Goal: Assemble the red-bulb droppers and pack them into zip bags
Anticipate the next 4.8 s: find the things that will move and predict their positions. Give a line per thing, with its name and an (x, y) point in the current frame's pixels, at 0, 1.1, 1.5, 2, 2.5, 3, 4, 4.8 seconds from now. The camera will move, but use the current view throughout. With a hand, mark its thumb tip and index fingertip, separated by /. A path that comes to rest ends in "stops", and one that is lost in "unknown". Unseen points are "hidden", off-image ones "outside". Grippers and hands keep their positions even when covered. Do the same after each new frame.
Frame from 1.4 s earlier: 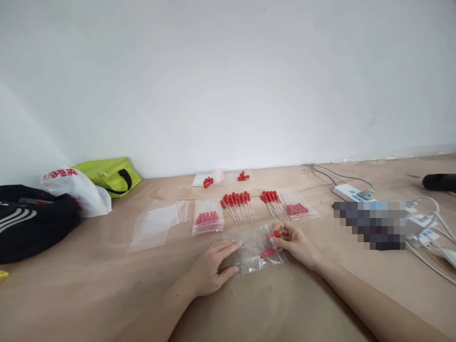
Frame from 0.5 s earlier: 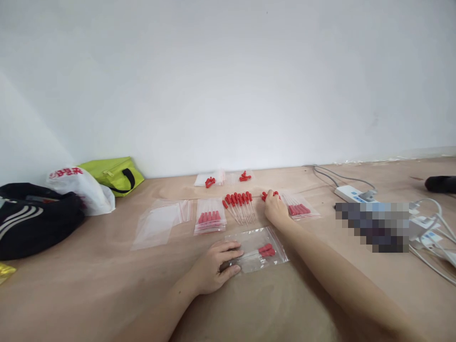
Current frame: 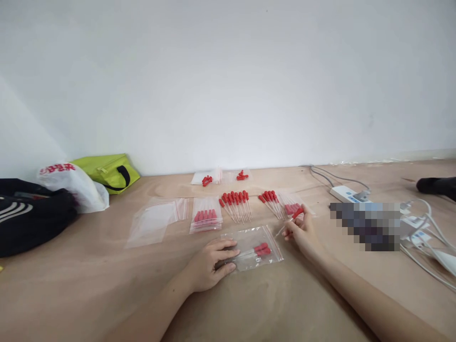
red-bulb dropper: (291, 219) (256, 247) stops
red-bulb dropper: hidden hidden (275, 198) (283, 202) (282, 220) (254, 241) (249, 238) (249, 238)
red-bulb dropper: hidden hidden hidden hidden hidden hidden (271, 198) (279, 219)
left hand: (233, 267)/(241, 255) (232, 265)/(242, 251) (232, 266)/(242, 252) (231, 267)/(241, 253) (232, 266)/(241, 252) (232, 266)/(240, 246) (232, 266)/(240, 253) (232, 266)/(242, 249)
right hand: (284, 222)/(296, 205) (265, 237)/(271, 247) (271, 201)/(271, 198) (279, 203)/(282, 191) (281, 217)/(284, 217) (262, 238)/(266, 237) (270, 203)/(268, 200) (277, 214)/(282, 212)

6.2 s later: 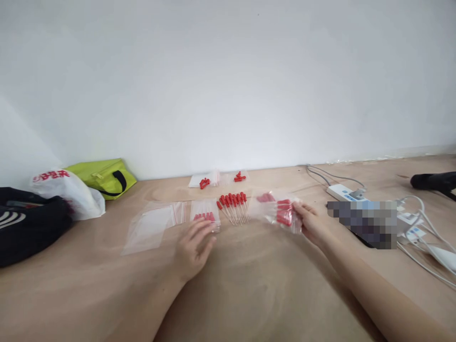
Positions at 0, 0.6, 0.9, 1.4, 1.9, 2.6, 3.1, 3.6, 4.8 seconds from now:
clear zip bag: (274, 213) (294, 204) stops
clear zip bag: hidden (153, 225) (170, 211) (242, 250) (242, 249) stops
red-bulb dropper: hidden hidden (273, 203) (272, 200) (276, 215) (272, 232) (282, 226) (256, 246) (250, 254)
left hand: (210, 238)/(215, 228) (156, 232)/(157, 234) (167, 223)/(173, 217) (239, 277)/(245, 252) (240, 277)/(243, 251) (240, 278)/(251, 262) (241, 278)/(251, 262) (239, 277)/(252, 262) (228, 264)/(235, 255)

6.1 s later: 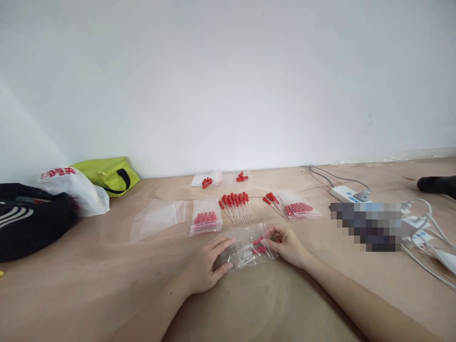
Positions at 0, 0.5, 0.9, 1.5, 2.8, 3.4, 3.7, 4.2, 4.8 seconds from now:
red-bulb dropper: (275, 201) (274, 201) (280, 204) (286, 219) (247, 240) stops
red-bulb dropper: hidden hidden hidden (276, 203) (275, 201) (262, 202) (263, 200) (283, 219) (278, 227)
red-bulb dropper: hidden hidden hidden (272, 202) (271, 201) (259, 202) (256, 206) stops
left hand: (229, 265)/(235, 240) (230, 266)/(238, 253) stops
right hand: (262, 241)/(266, 242) (273, 208)/(270, 204) (275, 208)/(281, 190) (282, 216)/(289, 206) (277, 210)/(278, 204) (262, 208)/(260, 202) (264, 208)/(262, 197) (275, 222)/(289, 205) (275, 225)/(282, 218)

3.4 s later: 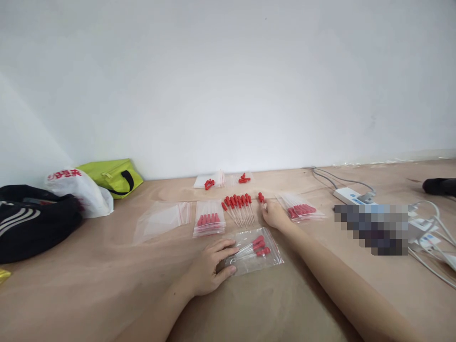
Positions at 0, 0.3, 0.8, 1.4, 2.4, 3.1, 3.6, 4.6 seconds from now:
red-bulb dropper: (264, 203) (266, 201) (286, 220) (282, 229) (264, 241) (257, 252) stops
red-bulb dropper: (261, 203) (259, 208) (260, 209) (260, 209) (260, 209) (260, 209) (260, 209) (284, 228)
right hand: (265, 209)/(263, 203) (267, 209)/(265, 199) (279, 224)/(292, 206) (279, 227)/(286, 220) (269, 243)/(268, 244) (268, 246)/(270, 252) (269, 217)/(269, 217) (278, 226)/(289, 212)

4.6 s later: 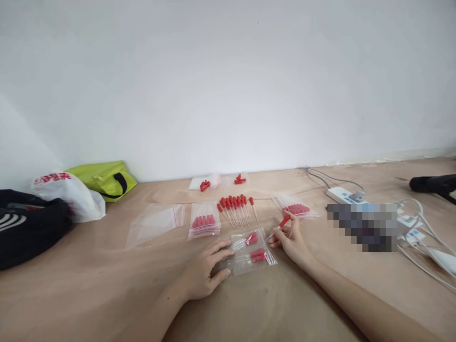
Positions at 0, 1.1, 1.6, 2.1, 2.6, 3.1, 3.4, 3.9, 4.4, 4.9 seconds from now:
clear zip bag: (247, 252) (249, 252) (253, 255) (293, 205) stops
clear zip bag: hidden hidden hidden hidden (155, 228) (161, 215) (222, 261) (229, 259) stops
red-bulb dropper: (279, 228) (249, 251) (252, 253) hidden hidden hidden hidden hidden hidden hidden
red-bulb dropper: (254, 208) (254, 208) (254, 208) (254, 208) (254, 208) (253, 206) (270, 210) (272, 228) (267, 231) (249, 251)
left hand: (227, 272)/(236, 255) (227, 274)/(239, 259) (228, 274)/(240, 257) (176, 223)/(170, 215) (171, 226)/(170, 226) (171, 219)/(172, 216) (240, 263)/(245, 257) (234, 277)/(244, 257) (236, 278)/(246, 259) (237, 276)/(246, 249)
right hand: (272, 227)/(283, 212) (262, 235)/(264, 232) (263, 234)/(266, 240) (304, 199)/(308, 206) (271, 223)/(269, 220) (257, 212)/(257, 205) (265, 217)/(274, 199) (270, 226)/(277, 216) (267, 228)/(270, 221) (258, 249)/(258, 248)

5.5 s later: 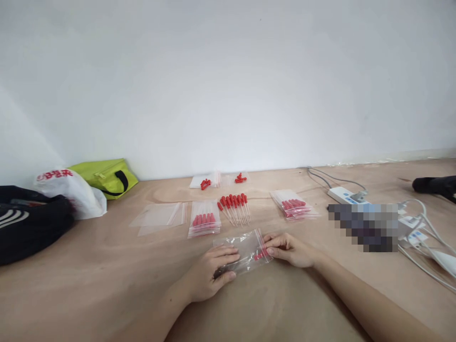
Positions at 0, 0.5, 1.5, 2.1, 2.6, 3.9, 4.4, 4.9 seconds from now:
red-bulb dropper: (255, 257) (247, 262) stops
red-bulb dropper: hidden (246, 206) hidden (264, 203) (276, 225) (245, 253) stops
red-bulb dropper: hidden (243, 206) hidden (261, 206) (271, 204) (269, 202) (277, 218) (265, 230)
left hand: (234, 275)/(244, 260) (232, 277)/(244, 259) (233, 276)/(243, 263) (232, 276)/(243, 262) (232, 275)/(241, 252) (231, 275)/(231, 267) (232, 276)/(238, 253) (232, 276)/(237, 248)
right hand: (268, 254)/(260, 261) (260, 260)/(265, 263) unknown

